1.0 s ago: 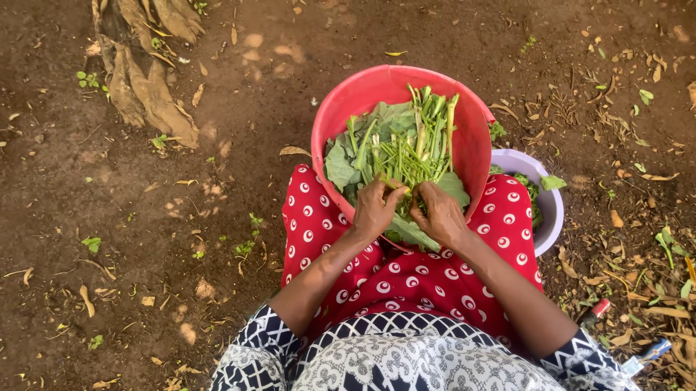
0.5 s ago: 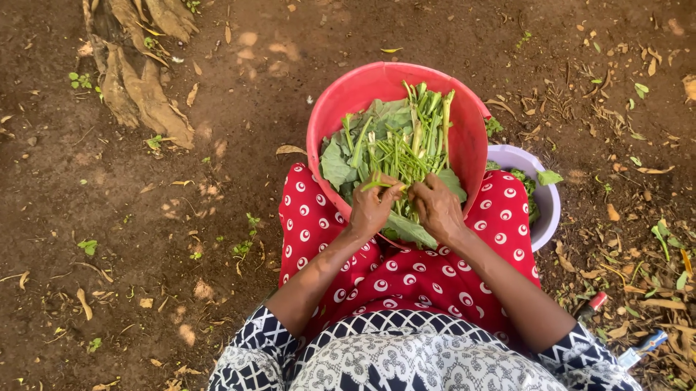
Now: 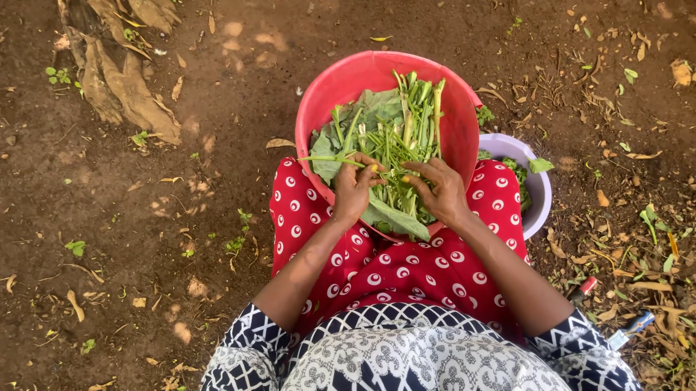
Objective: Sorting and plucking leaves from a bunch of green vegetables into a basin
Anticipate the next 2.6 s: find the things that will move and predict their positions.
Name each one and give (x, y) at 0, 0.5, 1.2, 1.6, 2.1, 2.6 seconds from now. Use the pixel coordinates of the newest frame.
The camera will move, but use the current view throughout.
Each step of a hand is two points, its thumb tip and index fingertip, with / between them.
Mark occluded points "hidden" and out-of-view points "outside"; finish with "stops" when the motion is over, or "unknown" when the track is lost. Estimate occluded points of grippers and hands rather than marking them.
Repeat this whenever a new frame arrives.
right hand: (408, 179)/(406, 167) (398, 188)/(393, 183) (416, 174)/(406, 171) (393, 190)/(393, 188) (406, 184)/(401, 184) (427, 157)/(433, 152)

